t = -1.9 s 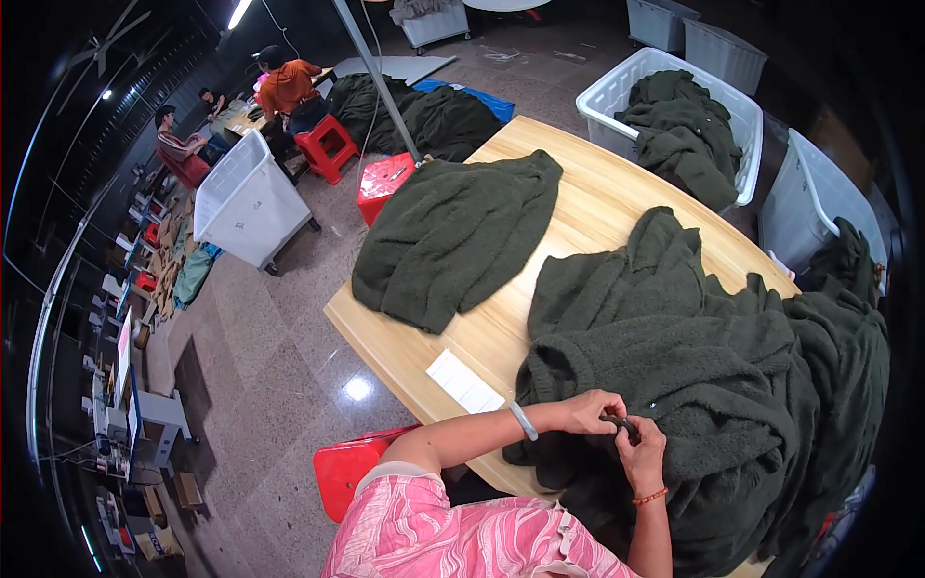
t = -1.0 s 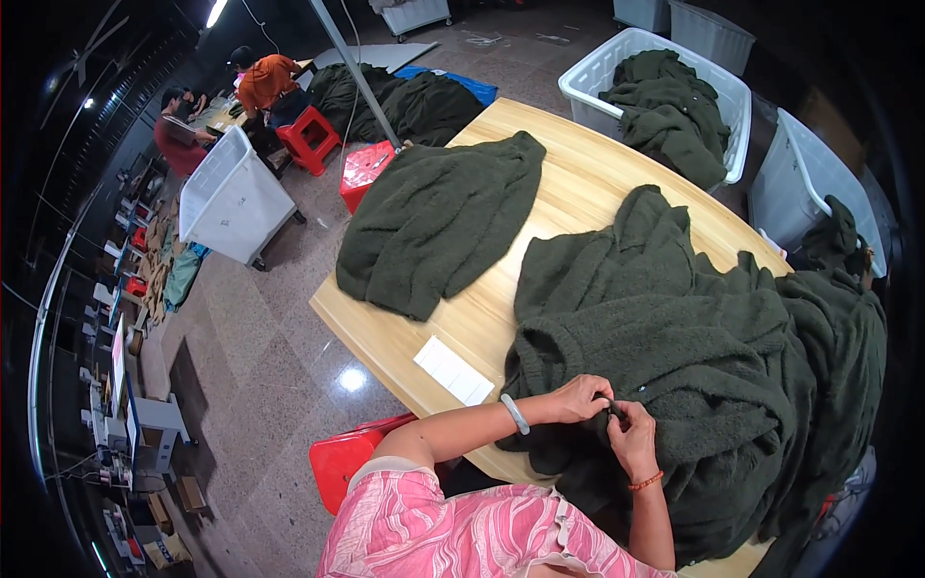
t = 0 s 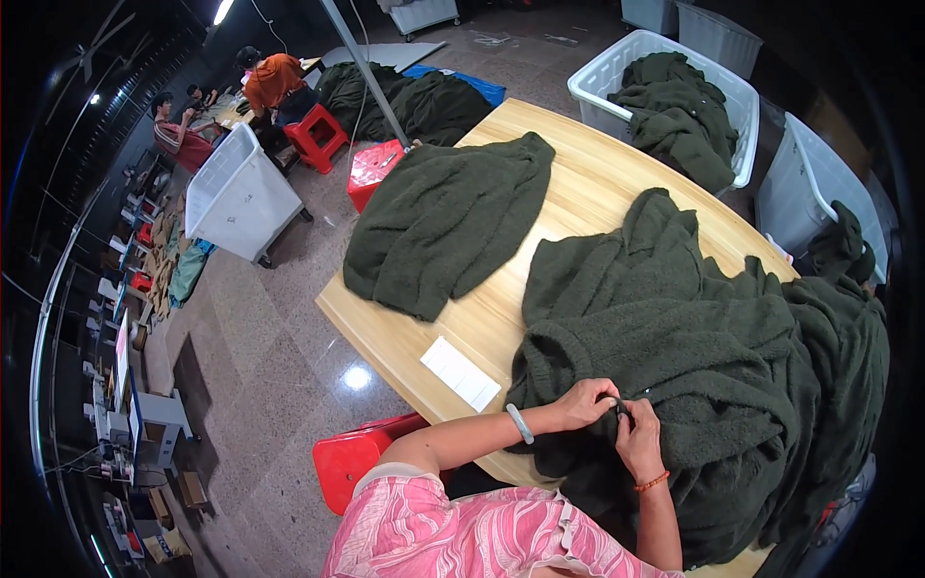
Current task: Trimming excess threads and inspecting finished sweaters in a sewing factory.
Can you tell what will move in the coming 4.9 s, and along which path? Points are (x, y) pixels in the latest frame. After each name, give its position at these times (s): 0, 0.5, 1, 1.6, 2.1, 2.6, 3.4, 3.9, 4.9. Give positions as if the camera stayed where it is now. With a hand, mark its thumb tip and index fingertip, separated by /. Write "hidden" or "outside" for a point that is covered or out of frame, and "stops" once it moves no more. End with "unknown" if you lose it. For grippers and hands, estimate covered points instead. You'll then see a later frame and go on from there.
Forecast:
dark green buttoned sweater: (653, 367) (654, 366) (655, 371) (654, 367) (651, 362) (655, 375) (663, 375) (667, 379) (670, 379)
left hand: (612, 402)/(612, 401) (611, 406)/(611, 403) (610, 406)/(610, 404) (609, 408)/(607, 405) (604, 405)/(606, 405) (595, 405)/(597, 405) (590, 410)/(589, 405) (589, 415)/(590, 410) (600, 428)/(592, 423)
right hand: (625, 416)/(625, 406) (625, 418)/(623, 410) (616, 417)/(620, 410) (615, 421)/(618, 412) (615, 421)/(611, 414) (608, 420)/(604, 417) (604, 410)/(598, 415) (605, 409)/(596, 417) (616, 416)/(609, 424)

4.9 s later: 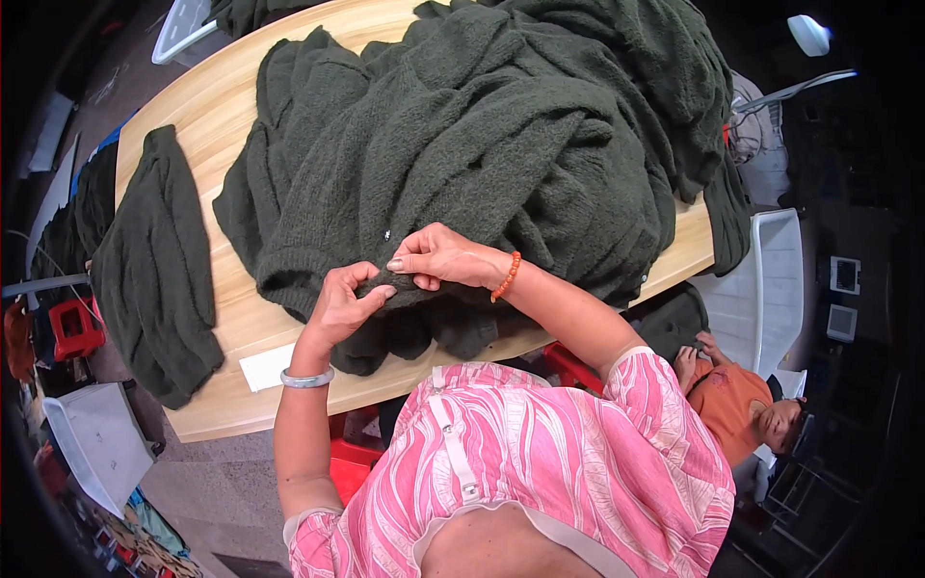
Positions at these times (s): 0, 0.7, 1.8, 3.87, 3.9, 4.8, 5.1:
dark green buttoned sweater: (405, 181) (441, 168) (478, 166) (367, 200) (354, 202) (412, 185) (414, 187)
left hand: (391, 289)/(381, 293) (381, 303)/(373, 286) (389, 245)/(389, 246) (387, 258)/(388, 256) stops
right hand: (389, 267)/(396, 277) (392, 290)/(386, 284) (402, 281)/(394, 272) (410, 255)/(394, 249) (409, 255)/(394, 249) (412, 267)/(406, 261) (414, 266)/(410, 260)

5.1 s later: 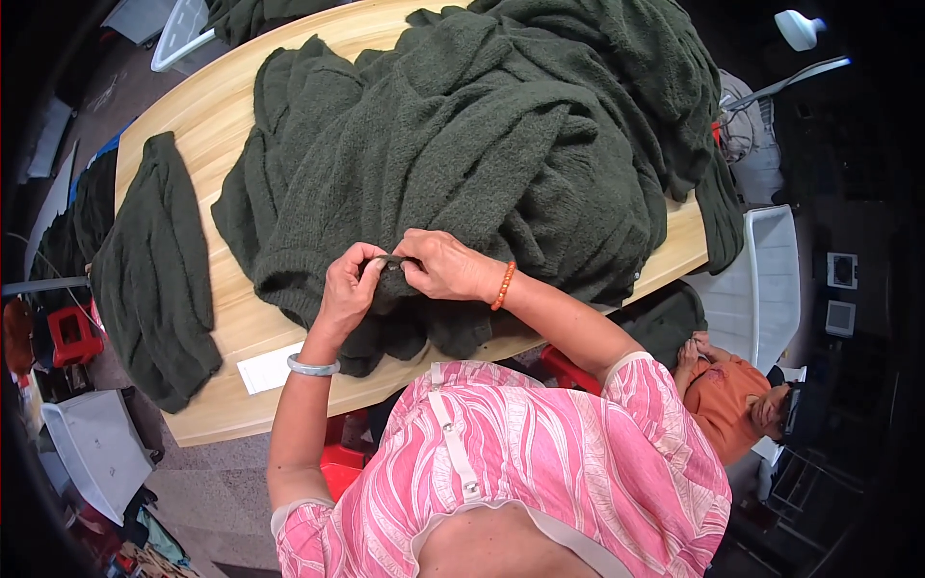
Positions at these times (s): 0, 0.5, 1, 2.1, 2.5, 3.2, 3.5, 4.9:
dark green buttoned sweater: (408, 188) (408, 188) (397, 191) (346, 205) (390, 250) outside outside outside
left hand: (380, 260)/(382, 261) (382, 257)/(384, 259) (378, 275)/(372, 247) (305, 317)/(269, 287) (298, 311)/(302, 285) (263, 348)/(276, 333) (318, 333)/(325, 323) (390, 319)/(395, 293)
right hand: (408, 266)/(405, 261) (403, 267)/(402, 263) (393, 241)/(403, 251) (408, 345)/(343, 228) (380, 346)/(345, 308) unknown

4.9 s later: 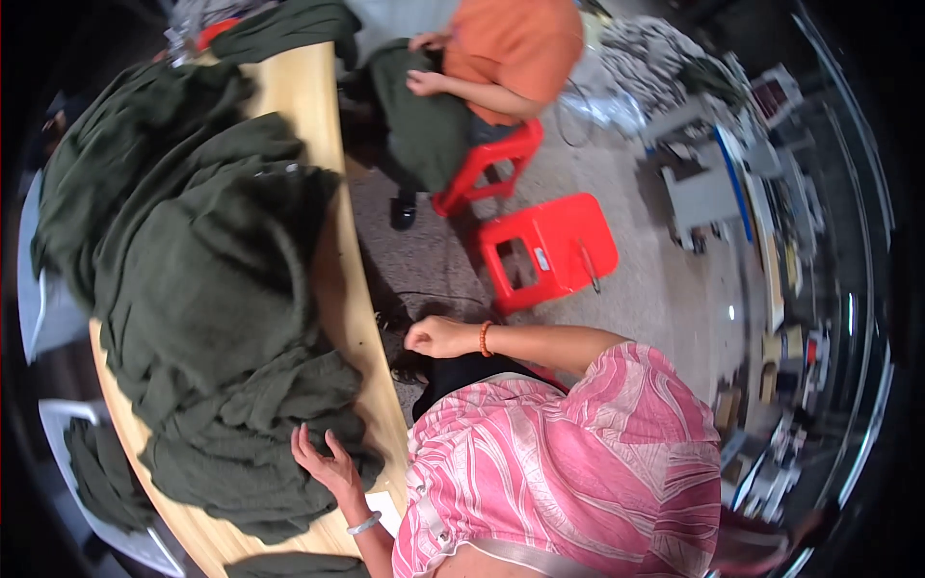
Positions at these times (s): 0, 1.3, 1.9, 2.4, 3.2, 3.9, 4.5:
dark green buttoned sweater: (238, 484) (238, 484) (248, 482) (251, 490) (271, 490) (257, 494) (257, 492)
red-handled thread trimming tool: (585, 260) (589, 261) (407, 279) (312, 396) (277, 400) (289, 409) (288, 451)
left hand: (327, 435)/(305, 428) (330, 446)/(300, 429) (327, 468)/(322, 469) (366, 525)/(365, 526) (297, 558)/(297, 563) (284, 444)/(275, 443) (292, 446)/(285, 441)
right hand: (414, 352)/(410, 350) (579, 287)/(584, 293) (456, 281)/(455, 278) (367, 364)/(359, 362) (336, 364)/(327, 354) (341, 379)/(323, 364) (341, 411)/(325, 401)

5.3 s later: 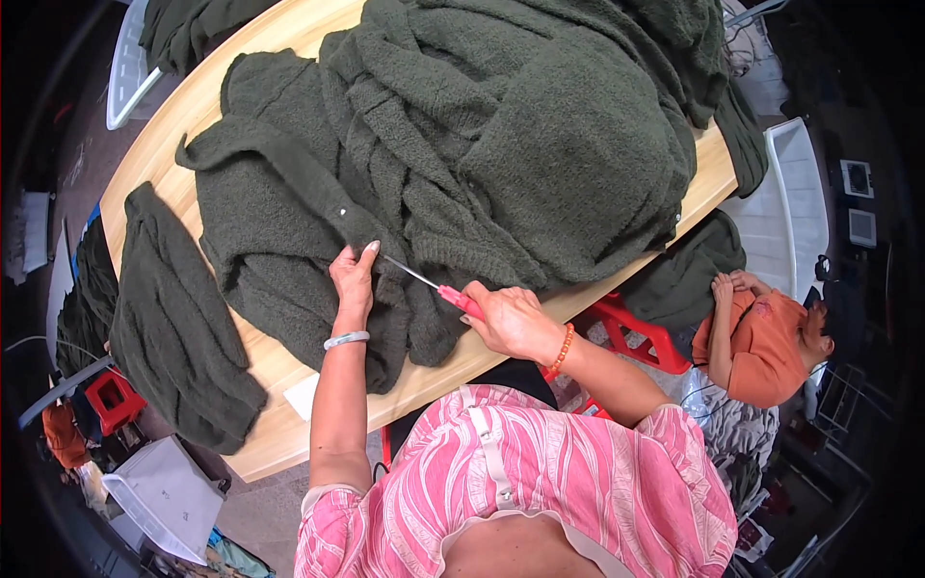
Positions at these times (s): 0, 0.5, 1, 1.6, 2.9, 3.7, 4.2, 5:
dark green buttoned sweater: (282, 214) (278, 209) (277, 212) (277, 214) (280, 227) (295, 237) (307, 241) (305, 244)
red-handled thread trimming tool: (454, 298) (451, 293) (425, 260) (448, 291) (450, 290) (489, 280) (429, 305) (493, 288)
left hand: (377, 243)/(374, 240) (355, 214)/(347, 213) (355, 223)/(349, 221) (356, 229)/(352, 220) (377, 277)/(376, 264) (392, 323)/(363, 304) (346, 362)/(348, 359) (359, 342)/(354, 341)
right hand: (470, 320)/(475, 298) (467, 312)/(467, 288) (444, 284)/(452, 264) (468, 314)/(474, 296) (472, 310)/(472, 288) (494, 302)/(487, 277) (442, 327)/(438, 305) (498, 310)/(495, 285)

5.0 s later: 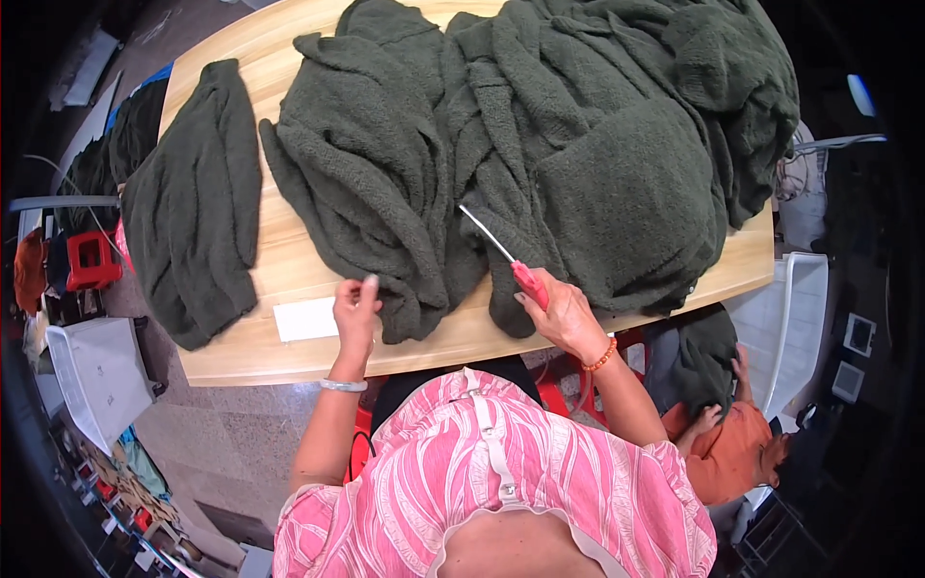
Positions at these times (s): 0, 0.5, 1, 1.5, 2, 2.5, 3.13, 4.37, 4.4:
dark green buttoned sweater: (369, 173) (379, 171) (392, 147) (383, 172) (403, 163) (364, 159) (368, 186) (366, 139) (364, 141)
red-handled thread trimming tool: (525, 277) (522, 273) (531, 274) (410, 166) (503, 126) (485, 159) (465, 233) (594, 70) (592, 70)
left hand: (376, 283)/(369, 283) (272, 254)/(276, 245) (440, 258)/(442, 256) (468, 288)/(477, 280) (374, 254)/(351, 235) (249, 260)/(238, 228) (472, 284)/(460, 264) (163, 74)/(170, 57) (158, 66)/(169, 47)
right hand: (523, 298)/(527, 277) (514, 295)/(516, 273) (522, 296)/(532, 280) (418, 203)/(435, 173) (506, 155)/(510, 143) (484, 186)/(495, 176) (458, 273)/(452, 230) (518, 77)/(516, 81) (543, 118)/(529, 96)

